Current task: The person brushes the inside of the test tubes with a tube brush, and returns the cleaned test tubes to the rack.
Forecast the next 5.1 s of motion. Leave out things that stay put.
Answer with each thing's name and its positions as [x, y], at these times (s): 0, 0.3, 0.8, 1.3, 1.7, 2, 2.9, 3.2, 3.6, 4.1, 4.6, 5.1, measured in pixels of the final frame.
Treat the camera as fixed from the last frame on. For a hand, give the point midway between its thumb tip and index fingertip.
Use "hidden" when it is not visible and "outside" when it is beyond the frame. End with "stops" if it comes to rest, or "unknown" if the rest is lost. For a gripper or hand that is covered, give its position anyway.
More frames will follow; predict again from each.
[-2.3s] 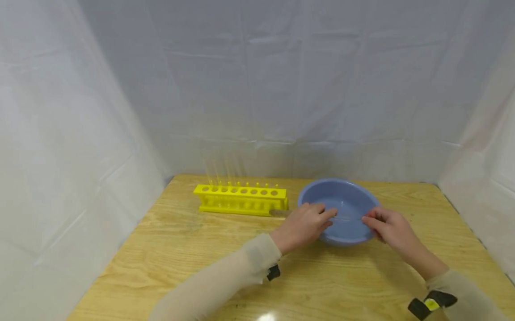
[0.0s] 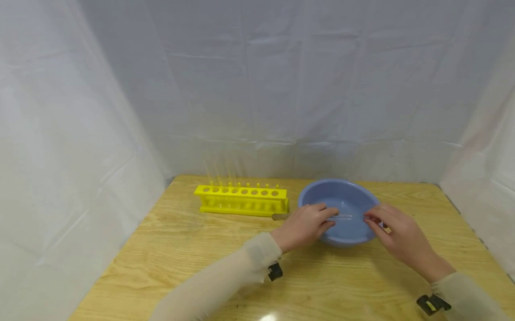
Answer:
clear glass test tube: [314, 217] [314, 217] [314, 217] [311, 214] [312, 214] [312, 217] [301, 215] [292, 213] [285, 214] [293, 212] [302, 213] [304, 214]
wire tube brush with brown bristles: [320, 217] [320, 218] [321, 218] [316, 215] [319, 215] [319, 218] [343, 216] [357, 214] [361, 208] [341, 210] [307, 213] [310, 214]
left hand: [329, 217] [328, 219] [328, 219] [326, 214] [327, 217] [326, 219] [314, 216] [308, 212] [299, 211] [308, 211] [316, 212] [316, 215]
right hand: [353, 217] [352, 223] [356, 222] [350, 219] [359, 218] [360, 220] [384, 218] [402, 216] [403, 212] [376, 211] [339, 215] [345, 216]

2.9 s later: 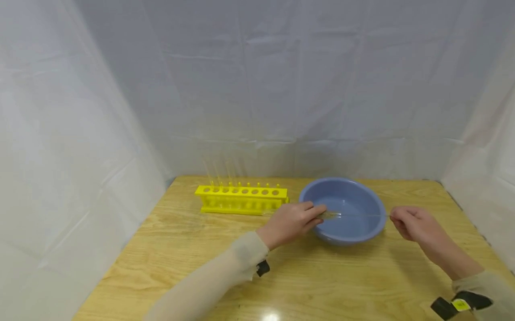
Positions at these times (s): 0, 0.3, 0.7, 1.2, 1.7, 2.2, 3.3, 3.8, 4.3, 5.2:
clear glass test tube: [302, 214] [293, 213] [286, 213] [294, 211] [303, 212] [305, 213] [290, 213] [287, 213] [287, 215] [303, 215]
wire tube brush with brown bristles: [344, 215] [359, 212] [363, 206] [343, 208] [309, 212] [311, 213] [349, 211] [360, 207] [356, 207] [309, 215]
left hand: [315, 215] [309, 212] [300, 210] [309, 210] [317, 211] [317, 214] [303, 211] [301, 210] [301, 211] [317, 215]
right hand: [386, 216] [404, 214] [405, 210] [377, 209] [341, 214] [346, 215] [393, 212] [404, 211] [391, 210] [342, 219]

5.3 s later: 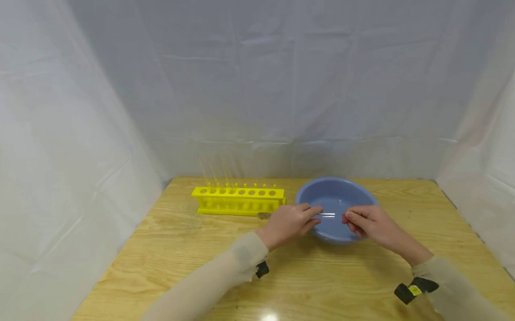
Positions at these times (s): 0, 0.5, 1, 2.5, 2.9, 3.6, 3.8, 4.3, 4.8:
clear glass test tube: [299, 215] [301, 213] [301, 216] [289, 214] [283, 215] [288, 214] [290, 214] [295, 215] [297, 214]
wire tube brush with brown bristles: [305, 215] [306, 213] [307, 216] [340, 213] [348, 212] [343, 212] [334, 212] [301, 216] [302, 214]
left hand: [313, 215] [314, 213] [313, 216] [304, 214] [296, 213] [302, 214] [305, 214] [308, 215] [309, 214]
right hand: [336, 218] [342, 215] [348, 218] [378, 216] [393, 214] [379, 214] [367, 214] [333, 220] [339, 217]

